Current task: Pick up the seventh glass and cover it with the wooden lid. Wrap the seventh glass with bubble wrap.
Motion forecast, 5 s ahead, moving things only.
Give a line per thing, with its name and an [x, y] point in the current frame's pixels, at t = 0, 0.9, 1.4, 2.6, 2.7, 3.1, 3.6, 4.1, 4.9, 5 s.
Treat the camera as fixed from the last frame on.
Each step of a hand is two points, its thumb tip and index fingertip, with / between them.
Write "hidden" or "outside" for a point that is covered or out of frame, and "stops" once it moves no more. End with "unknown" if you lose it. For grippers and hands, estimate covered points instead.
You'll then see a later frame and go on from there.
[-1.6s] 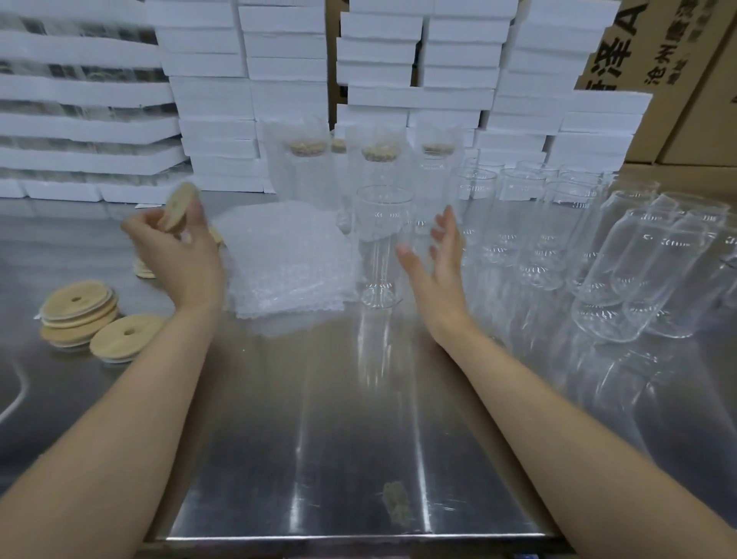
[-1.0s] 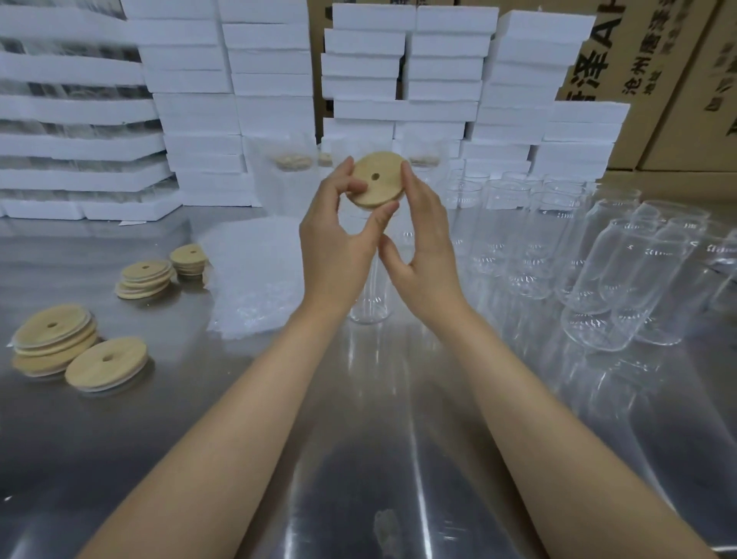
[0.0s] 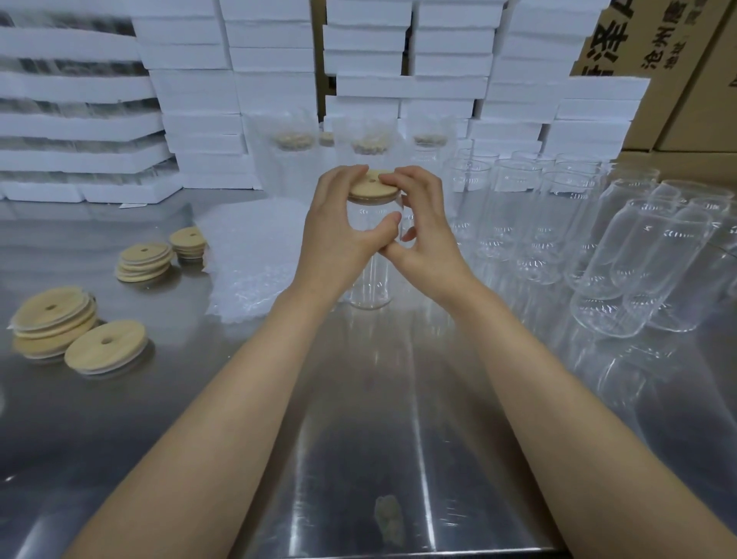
clear drinking glass: [372, 248] [379, 243] [386, 246] [391, 244] [391, 244] [391, 245] [398, 245] [417, 244] [408, 220] [400, 225]
round wooden lid: [373, 186] [383, 185] [390, 186] [394, 184] [395, 184] [395, 184] [403, 185] [449, 192] [473, 217] [467, 215]
bubble wrap bag: [259, 256] [276, 246] [282, 242] [289, 221] [288, 189] [293, 246] [265, 257] [266, 252] [276, 258] [275, 257]
left hand: [395, 213]/[371, 169] [285, 256]/[269, 252] [280, 199]/[275, 210] [282, 182]/[302, 219] [233, 148]/[271, 177] [218, 224]/[230, 215] [330, 257]/[328, 254] [335, 268]/[329, 277] [325, 257]/[317, 248] [325, 247]/[316, 223]
right hand: [372, 233]/[380, 177] [362, 278]/[417, 205] [370, 278]/[423, 202] [372, 276]/[430, 203] [371, 277]/[429, 203] [371, 277]/[429, 202] [377, 271]/[439, 196] [410, 223]/[462, 190] [435, 202]/[465, 224] [423, 206]/[465, 223]

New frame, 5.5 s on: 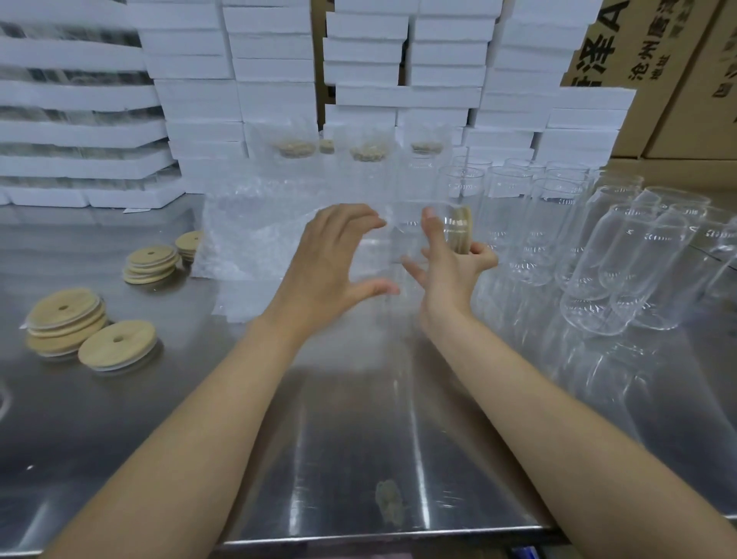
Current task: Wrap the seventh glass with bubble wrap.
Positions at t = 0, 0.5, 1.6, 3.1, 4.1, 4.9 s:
clear drinking glass: [397, 231] [338, 242] [325, 209] [385, 261] [388, 259] [416, 229]
round wooden lid: [459, 229] hidden [315, 149] [393, 204] [396, 201] [440, 167]
bubble wrap bag: [288, 231] [304, 243] [331, 203] [383, 243] [392, 241] [416, 213]
left hand: [395, 276]/[377, 218] [397, 270]/[440, 221] [354, 186]/[292, 142] [352, 198]/[331, 199] [335, 230]/[360, 239] [355, 243]/[351, 274]
right hand: [422, 208]/[460, 237] [410, 223]/[397, 225] [409, 203]/[414, 177] [407, 214]/[408, 195] [438, 231]/[405, 235] [401, 240]/[400, 232]

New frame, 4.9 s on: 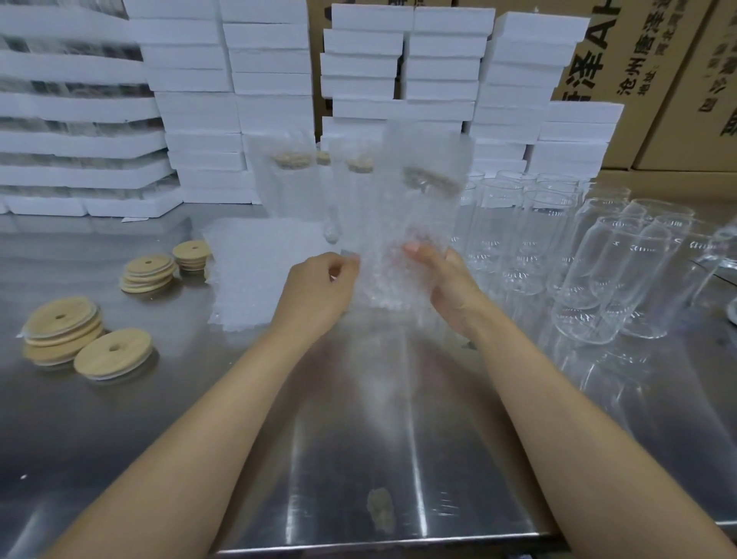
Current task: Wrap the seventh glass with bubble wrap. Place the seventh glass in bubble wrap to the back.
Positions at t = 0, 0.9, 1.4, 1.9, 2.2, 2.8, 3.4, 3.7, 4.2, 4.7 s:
clear drinking glass: [409, 240] [390, 269] [382, 258] [333, 183] [346, 209] [350, 214] stops
round wooden lid: [431, 181] [395, 211] [377, 203] [317, 136] [338, 167] [349, 174] stops
bubble wrap bag: [409, 225] [391, 252] [394, 239] [346, 160] [356, 186] [355, 196] stops
clear drinking glass: [453, 224] [453, 224] [453, 224] [453, 224] [453, 224] [453, 224] [453, 224] [453, 224] [449, 224] [374, 262]
left hand: [349, 253]/[346, 284] [346, 301]/[358, 287] [409, 274]/[351, 230] [357, 193]/[308, 168] [371, 214]/[317, 190] [371, 215]/[302, 187] [386, 293]/[391, 294] [387, 297]/[393, 300] [389, 289]/[394, 295] [389, 258]/[352, 240]
right hand: [395, 251]/[394, 242] [439, 232]/[397, 235] [414, 254]/[406, 242] [349, 292]/[325, 273] [387, 271]/[370, 259] [381, 266]/[371, 249] [404, 278]/[392, 265] [443, 252]/[485, 241] [424, 243]/[468, 235] [366, 284]/[388, 259]

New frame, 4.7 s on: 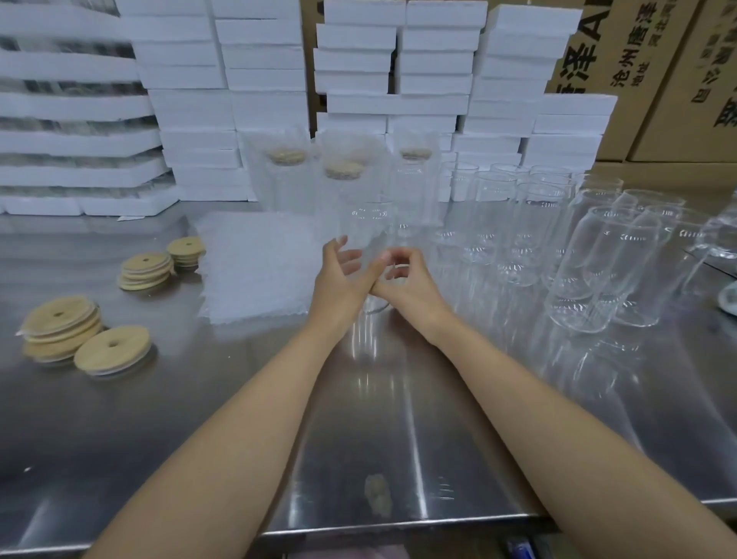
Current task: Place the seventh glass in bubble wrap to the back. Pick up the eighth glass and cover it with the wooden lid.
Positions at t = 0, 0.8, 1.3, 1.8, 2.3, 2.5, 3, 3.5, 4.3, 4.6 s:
clear drinking glass: [368, 256] [371, 251] [369, 251] [371, 252] [360, 264] [365, 265] [375, 254] [399, 247] [407, 246] [406, 246]
round wooden lid: [113, 349] [113, 349] [156, 306] [268, 221] [329, 227] [337, 220] [354, 212] [401, 195] [412, 194] [412, 193]
bubble wrap bag: [260, 263] [260, 263] [260, 263] [260, 263] [260, 263] [260, 263] [260, 263] [263, 255] [267, 250] [265, 222]
left hand: [384, 251]/[347, 234] [201, 278]/[171, 262] [207, 316]/[192, 301] [237, 194]/[267, 191] [331, 217]/[335, 187] [333, 220]/[335, 186] [356, 200]/[359, 178] [302, 280]/[299, 241] [254, 240]/[256, 245] [290, 223]/[298, 231]
right hand: [361, 278]/[383, 253] [360, 266]/[378, 239] [358, 267]/[375, 241] [353, 280]/[388, 220] [347, 305]/[365, 224] [347, 304]/[368, 225] [351, 292]/[381, 219] [377, 270]/[419, 224] [382, 266]/[432, 226] [382, 266]/[436, 222]

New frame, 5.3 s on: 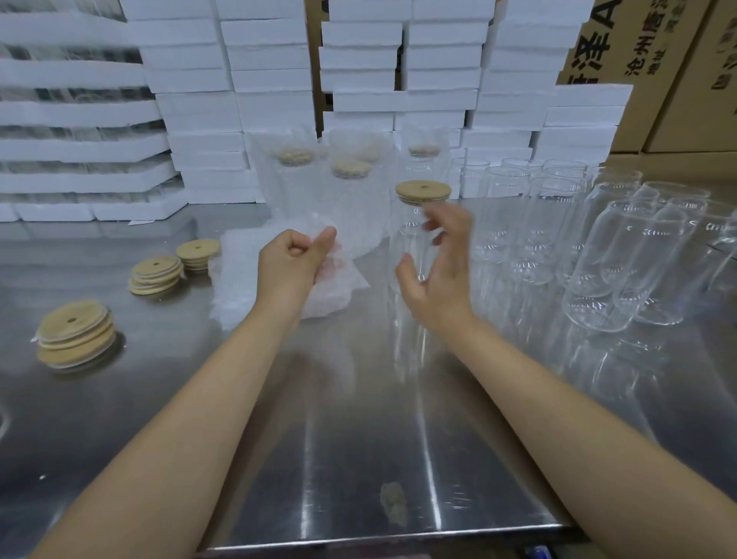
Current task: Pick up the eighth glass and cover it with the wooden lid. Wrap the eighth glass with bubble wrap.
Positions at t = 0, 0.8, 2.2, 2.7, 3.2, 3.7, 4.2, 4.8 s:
clear drinking glass: [417, 242] hidden [422, 246] [465, 233] [415, 248] [410, 243] [351, 259] [359, 256]
round wooden lid: [423, 191] [423, 191] [424, 192] [521, 187] [476, 215] [474, 239] [434, 249] [428, 247]
bubble wrap bag: [294, 265] [383, 245] [313, 257] [302, 259] [297, 258] [301, 235] [304, 253] [328, 248]
left hand: [330, 226]/[315, 250] [323, 234]/[309, 213] [347, 272]/[342, 274] [357, 283]/[360, 240] [338, 267]/[335, 218] [391, 269]/[389, 226] [402, 269]/[429, 250] [334, 282]/[361, 211]
right hand: [407, 253]/[422, 200] [401, 247]/[369, 257] [414, 237]/[435, 194] [513, 184]/[524, 200] [443, 214]/[483, 227] [446, 215]/[469, 248] [411, 239]/[396, 248] [403, 231]/[403, 241]

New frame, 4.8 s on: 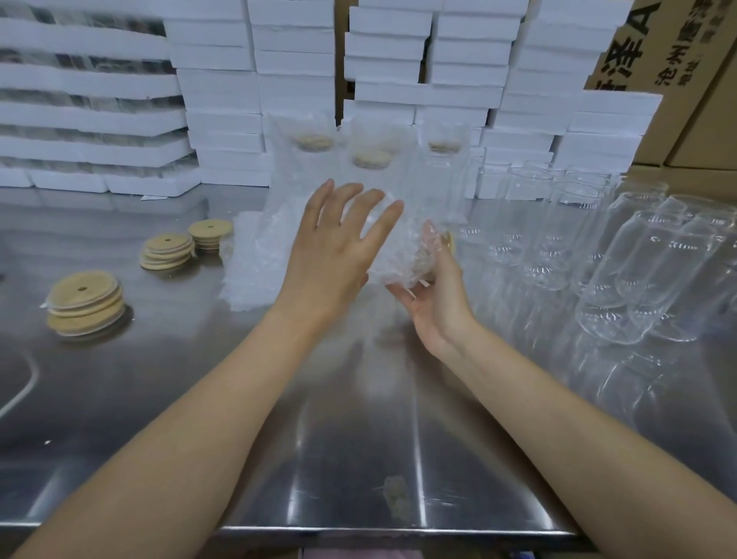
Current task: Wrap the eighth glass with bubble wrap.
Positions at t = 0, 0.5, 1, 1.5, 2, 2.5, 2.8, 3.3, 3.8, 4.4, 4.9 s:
clear drinking glass: [374, 248] [354, 254] [380, 245] [391, 267] [367, 257] [366, 253] [395, 266] [394, 267] [394, 266] [252, 183] [360, 229]
round wooden lid: [446, 243] [426, 221] [404, 197] [410, 208] [352, 195] [357, 189] [400, 205] [397, 203] [395, 203] [211, 114] [358, 175]
bubble wrap bag: [346, 236] [342, 248] [387, 221] [395, 241] [377, 230] [372, 230] [401, 242] [397, 249] [399, 243] [226, 137] [363, 203]
stack of bubble wrap bags: [259, 271] [259, 271] [259, 271] [259, 271] [259, 271] [259, 271] [259, 271] [259, 271] [259, 271] [297, 263] [251, 252]
left hand: [346, 272]/[380, 201] [359, 266]/[384, 210] [412, 254]/[363, 174] [387, 215]/[386, 211] [387, 237]/[366, 195] [392, 233]/[362, 193] [417, 249]/[382, 199] [329, 233]/[373, 245] [409, 289]/[371, 220] [293, 174]/[203, 178] [386, 238]/[328, 197]
right hand: [421, 226]/[419, 236] [407, 236]/[391, 251] [440, 208]/[430, 215] [446, 205]/[436, 200] [427, 220]/[416, 220] [412, 275]/[414, 278] [450, 206]/[408, 219] [448, 229]/[408, 234] [397, 269]/[392, 246] [310, 277]/[320, 251] [418, 253]/[411, 237]

